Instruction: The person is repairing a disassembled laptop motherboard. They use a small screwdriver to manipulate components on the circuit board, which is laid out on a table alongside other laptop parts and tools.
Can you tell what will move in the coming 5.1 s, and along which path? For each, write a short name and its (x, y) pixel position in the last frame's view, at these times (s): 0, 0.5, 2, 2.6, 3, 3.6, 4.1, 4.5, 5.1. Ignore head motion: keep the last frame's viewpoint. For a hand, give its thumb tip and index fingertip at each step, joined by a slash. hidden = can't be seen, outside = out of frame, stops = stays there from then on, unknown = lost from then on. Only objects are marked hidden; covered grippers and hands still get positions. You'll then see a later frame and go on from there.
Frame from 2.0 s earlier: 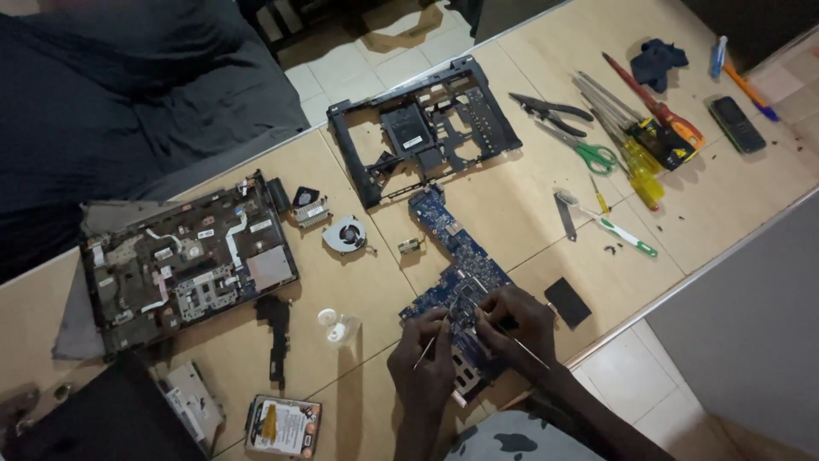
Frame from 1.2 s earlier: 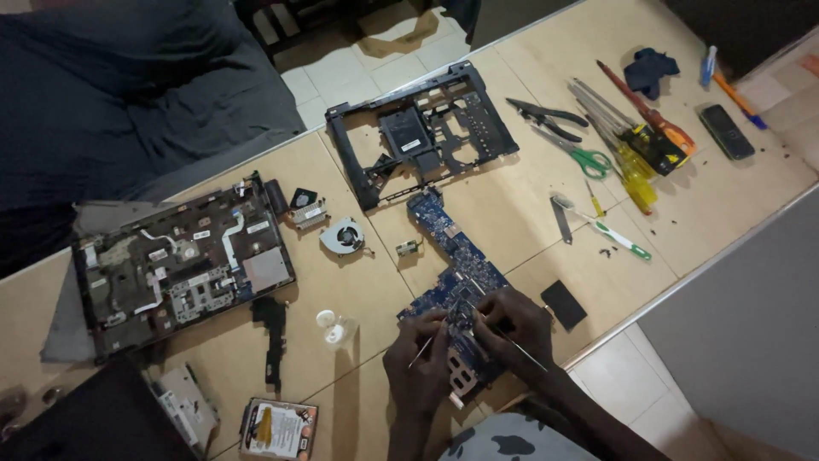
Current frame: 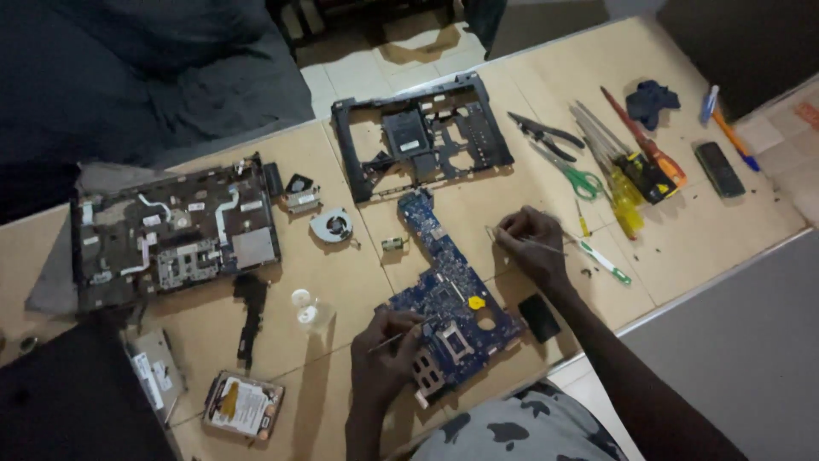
thin metal probe tool: (531, 243) (533, 249) (626, 162) (528, 228) (554, 242) (654, 204) (499, 288) (483, 312) (478, 316)
left hand: (418, 327)/(418, 324) (419, 329)/(416, 335) (414, 327)/(414, 330) (414, 327)/(414, 324) (413, 320)/(410, 331) (411, 323)/(408, 331) (396, 328)/(395, 331) (406, 329)/(409, 331) (406, 332)/(407, 331)
right hand: (495, 231)/(510, 238) (500, 233)/(513, 245) (578, 128)/(590, 139) (493, 223)/(506, 232) (518, 237)/(526, 240) (575, 171)/(651, 54) (456, 291)/(470, 294) (440, 302)/(453, 310) (435, 302)/(445, 308)

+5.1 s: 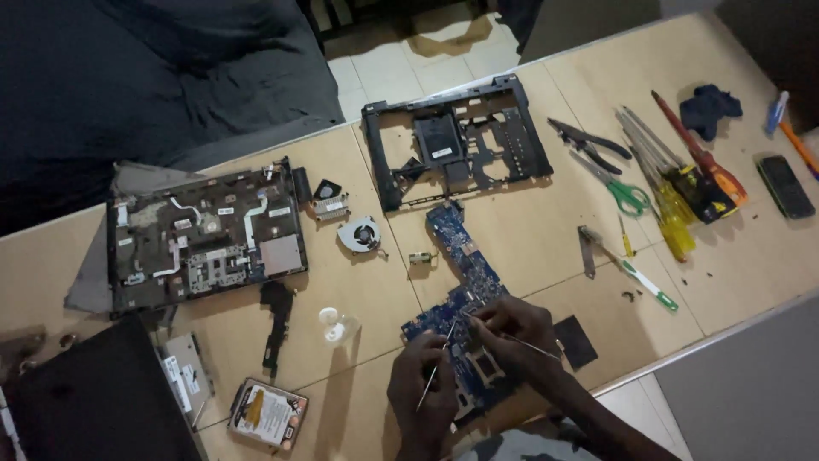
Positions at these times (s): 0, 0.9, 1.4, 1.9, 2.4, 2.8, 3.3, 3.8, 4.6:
thin metal probe tool: (516, 338) (514, 343) (515, 342) (512, 350) (506, 356) (507, 355) (509, 353) (514, 336) (501, 329)
right hand: (471, 321)/(480, 327) (467, 323)/(479, 333) (471, 321)/(484, 331) (465, 328)/(482, 339) (463, 331)/(490, 345) (464, 328)/(488, 343) (466, 327)/(489, 341) (464, 324)/(480, 332) (455, 311)/(475, 323)

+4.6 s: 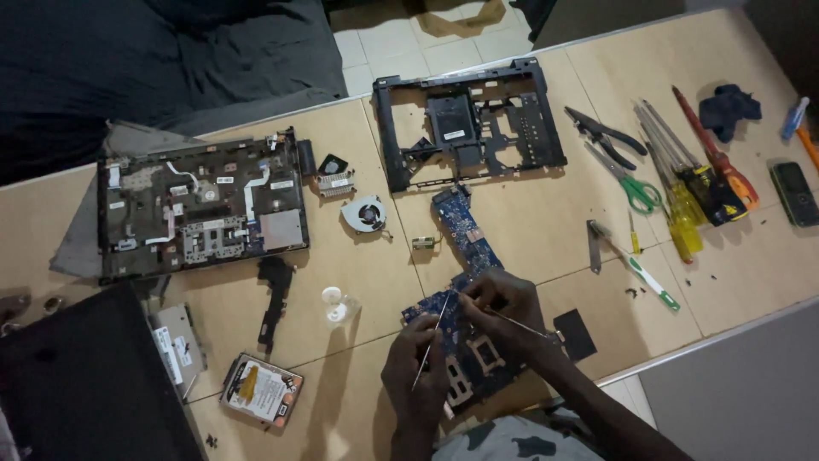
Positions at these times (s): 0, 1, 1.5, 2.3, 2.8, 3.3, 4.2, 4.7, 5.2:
thin metal probe tool: (504, 318) (506, 318) (504, 315) (496, 330) (496, 331) (519, 268) (489, 258) stops
right hand: (459, 297)/(478, 310) (460, 303)/(478, 313) (460, 303)/(479, 312) (459, 306)/(478, 318) (458, 302)/(479, 314) (476, 268)/(476, 267) (459, 280)/(464, 276) stops

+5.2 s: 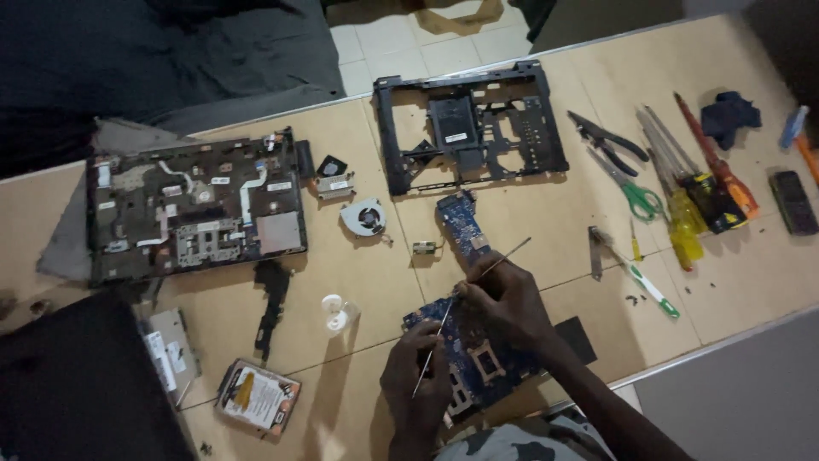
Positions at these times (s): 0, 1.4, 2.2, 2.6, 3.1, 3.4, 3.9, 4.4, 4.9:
thin metal probe tool: (494, 265) (502, 275) (507, 281) stops
right hand: (460, 287)/(468, 285) (468, 289)/(478, 289) (470, 293)/(481, 291) (469, 293)/(480, 292) (469, 294)/(478, 292) (468, 297)/(478, 292) (470, 294)/(479, 292) (468, 298)/(481, 294) (470, 298)/(482, 299)

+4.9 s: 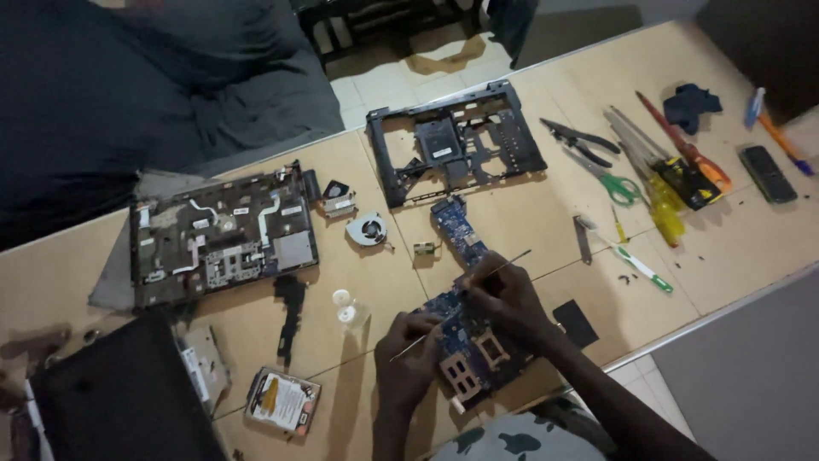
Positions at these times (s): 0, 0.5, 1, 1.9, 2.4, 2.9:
thin metal screwdriver: (421, 338) (409, 349) (418, 332) (415, 342) (420, 341) (416, 334)
thin metal probe tool: (495, 270) (527, 252) (507, 266) (497, 270) (489, 283) (498, 272)
left hand: (437, 328)/(435, 332) (416, 338)/(415, 341) (428, 322)/(425, 324) (423, 331)/(421, 335) (427, 327)/(424, 335) (424, 320)/(420, 317)
right hand: (462, 286)/(474, 286) (488, 271)/(496, 268) (469, 277)/(481, 280) (467, 285)/(468, 282) (470, 292)/(468, 287) (468, 287)/(475, 289)

